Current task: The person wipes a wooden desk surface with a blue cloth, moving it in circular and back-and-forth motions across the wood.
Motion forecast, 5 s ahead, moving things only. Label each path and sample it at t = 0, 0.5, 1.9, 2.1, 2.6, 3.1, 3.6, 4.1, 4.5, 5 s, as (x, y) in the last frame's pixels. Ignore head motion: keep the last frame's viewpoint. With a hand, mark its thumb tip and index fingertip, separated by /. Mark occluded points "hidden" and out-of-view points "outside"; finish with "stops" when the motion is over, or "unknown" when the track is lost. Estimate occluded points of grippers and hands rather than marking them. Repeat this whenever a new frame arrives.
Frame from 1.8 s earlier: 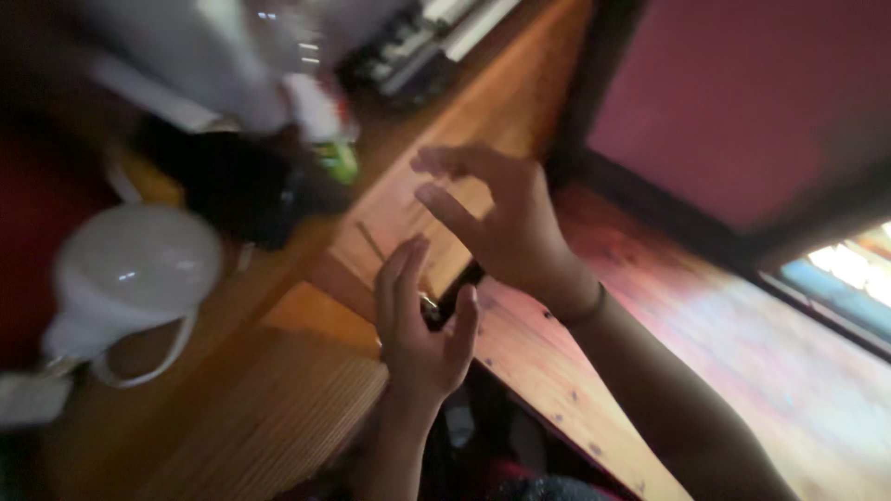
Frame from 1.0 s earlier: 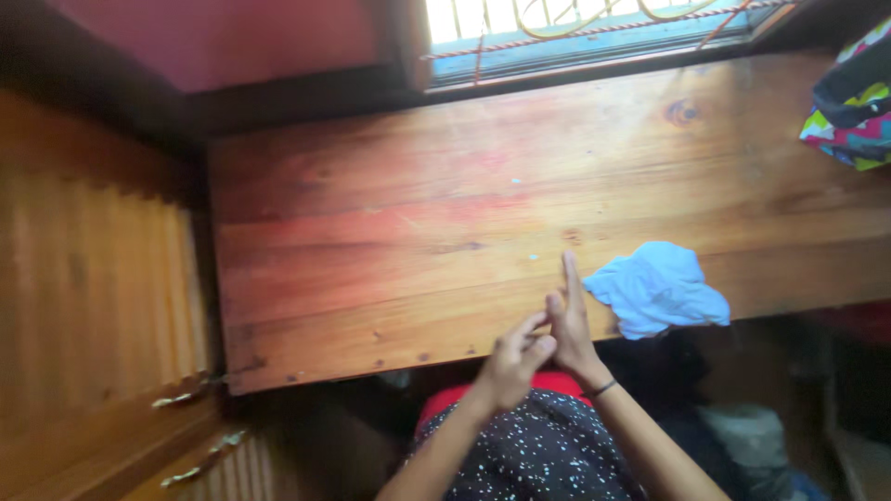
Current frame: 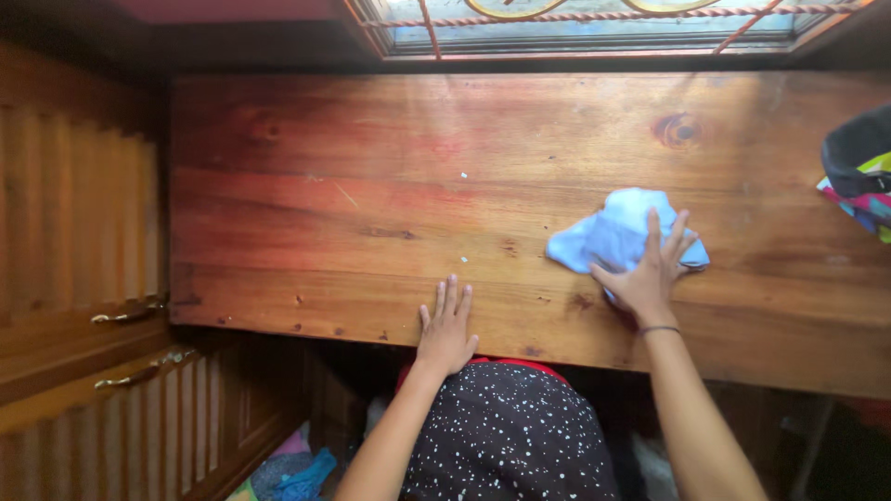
light blue cloth: (629, 239) (450, 298) (544, 308) (705, 304) (527, 304) (723, 266) (674, 249) (558, 300) (771, 291) (674, 283)
left hand: (473, 340)/(461, 288) (397, 286)/(386, 270) (467, 309)/(469, 268) (512, 340)/(526, 317) (468, 281)/(477, 291) (494, 279)/(499, 288) (516, 311)/(513, 301) (532, 327)/(524, 327) (537, 319)/(553, 263) (603, 291)/(618, 258)
right hand: (589, 267)/(653, 209) (455, 323)/(445, 297) (526, 324)/(553, 306) (703, 294)/(742, 303) (515, 335)/(522, 314) (680, 266)/(709, 261) (658, 262)/(694, 251) (540, 333)/(549, 310) (760, 294)/(807, 295) (634, 293)/(668, 283)

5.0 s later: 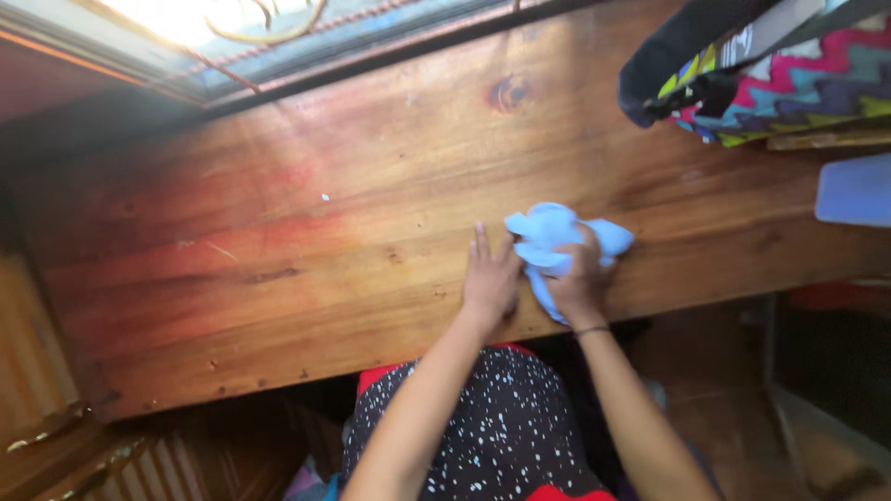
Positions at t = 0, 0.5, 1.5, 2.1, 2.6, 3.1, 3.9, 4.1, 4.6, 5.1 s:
light blue cloth: (560, 248) (693, 178) (468, 319) (304, 252) (475, 258) (371, 377) (432, 330) (506, 246) (430, 314) (350, 315)
left hand: (512, 267)/(517, 231) (562, 279)/(593, 259) (369, 291)/(320, 260) (258, 307)/(219, 291) (312, 311)/(289, 279) (359, 321)/(357, 286) (419, 307)/(399, 280) (421, 315)/(401, 286) (402, 314)/(382, 286) (322, 325)/(327, 303)
right hand: (535, 264)/(559, 247) (686, 175)/(723, 169) (484, 330)/(479, 308) (328, 264)/(320, 245) (469, 274)/(492, 254) (395, 379)/(395, 371) (457, 349)/(444, 338) (519, 266)/(518, 232) (445, 338)/(438, 320) (381, 305)/(369, 299)

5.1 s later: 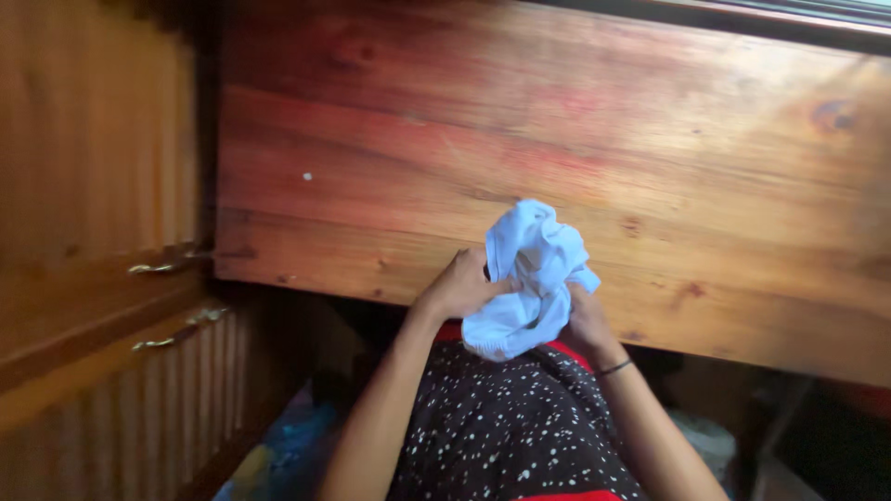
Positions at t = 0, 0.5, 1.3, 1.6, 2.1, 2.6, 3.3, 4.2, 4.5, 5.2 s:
light blue cloth: (529, 278) (480, 243) (298, 277) (450, 262) (538, 308) (685, 317) (773, 312) (703, 316) (684, 298) (599, 310)
left hand: (516, 282)/(517, 259) (408, 247)/(407, 233) (319, 291)/(308, 274) (377, 305)/(376, 288) (456, 310)/(452, 262) (515, 322)/(520, 271) (659, 346)/(666, 282) (662, 281)/(682, 282) (643, 281)/(640, 292) (553, 291)/(510, 234)
right hand: (559, 279)/(539, 267) (496, 257)/(527, 208) (306, 297)/(283, 270) (458, 277)/(440, 246) (514, 355)/(531, 312) (632, 325)/(678, 322) (732, 309)/(774, 304) (695, 343)/(762, 303) (704, 300)/(743, 276) (589, 327)/(600, 292)

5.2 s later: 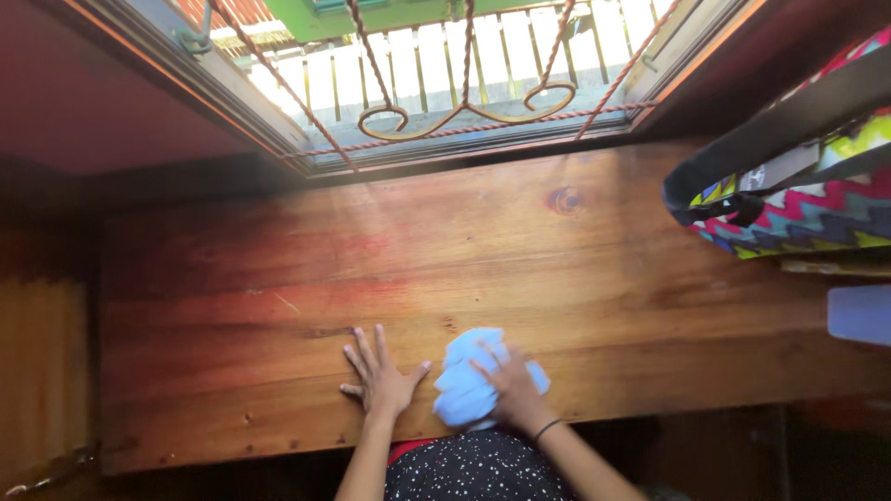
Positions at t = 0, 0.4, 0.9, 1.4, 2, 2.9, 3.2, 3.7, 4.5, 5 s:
light blue cloth: (482, 376) (611, 292) (577, 341) (532, 348) (636, 335) (752, 309) (510, 362) (486, 330) (436, 305) (515, 346)
left hand: (429, 367)/(380, 327) (427, 371)/(371, 307) (424, 349)/(399, 291) (467, 410)/(475, 338) (565, 358)/(573, 323) (497, 365)/(486, 356) (462, 354)/(456, 357) (413, 339)/(408, 345) (409, 332)/(408, 331) (474, 322)/(472, 327)
right hand: (481, 395)/(474, 359) (582, 298)/(630, 301) (547, 343)/(600, 329) (525, 376)/(532, 332) (623, 363)/(644, 334) (701, 320)/(732, 306) (526, 387)/(514, 354) (488, 360)/(492, 327) (447, 329)/(439, 296) (532, 373)/(516, 344)

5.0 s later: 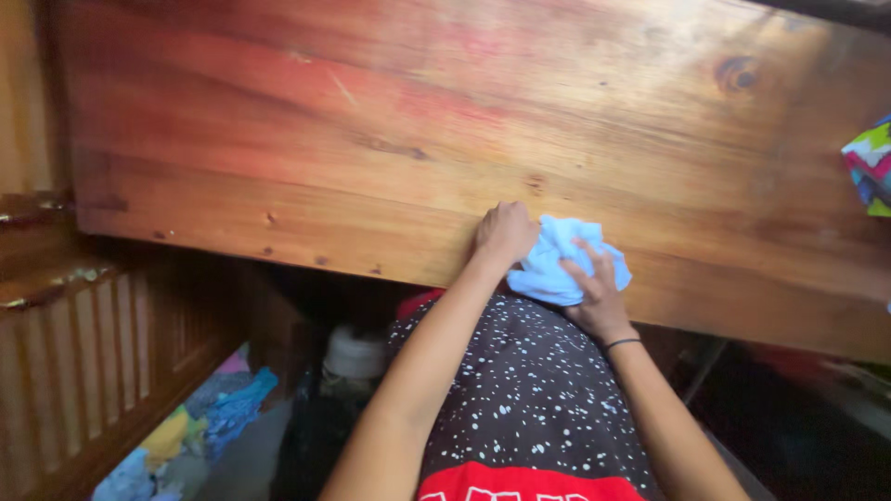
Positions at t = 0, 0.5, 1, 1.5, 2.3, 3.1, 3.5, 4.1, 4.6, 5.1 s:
light blue cloth: (565, 260) (624, 250) (750, 265) (740, 251) (527, 294) (687, 246) (545, 260) (591, 239) (668, 247) (674, 262)
left hand: (532, 223)/(523, 226) (595, 257)/(583, 255) (576, 266)/(570, 269) (579, 262)/(574, 269) (471, 256)/(467, 274) (469, 239)/(468, 258) (498, 244)/(497, 260) (467, 242)/(471, 257) (469, 250)/(470, 264) (515, 280)/(513, 295)
right hand: (572, 292)/(571, 260) (602, 284)/(632, 251) (698, 275)/(752, 273) (682, 265)/(729, 248) (549, 300)/(560, 270) (646, 272)/(706, 246) (539, 306)/(540, 261) (561, 268)/(598, 235) (614, 259)/(668, 237) (650, 297)/(677, 265)

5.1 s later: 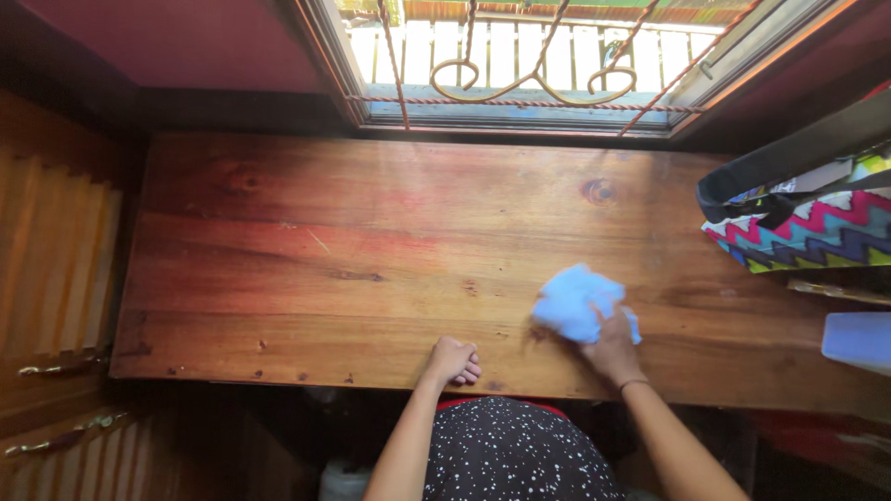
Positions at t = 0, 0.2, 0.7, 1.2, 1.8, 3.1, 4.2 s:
light blue cloth: (583, 305) (587, 308) (567, 282) (465, 289) (533, 333) (487, 276) (476, 262)
left hand: (472, 347)/(474, 362) (468, 346)/(471, 361) (453, 340)/(454, 355) (405, 327)/(407, 346) (452, 341)/(452, 354) (493, 330)/(460, 276) (505, 251)/(471, 243)
right hand: (577, 338)/(585, 306) (561, 329)/(589, 307) (539, 305)/(565, 278) (466, 321)/(464, 288) (538, 367)/(539, 331) (473, 315)/(492, 267) (576, 252)/(591, 222)

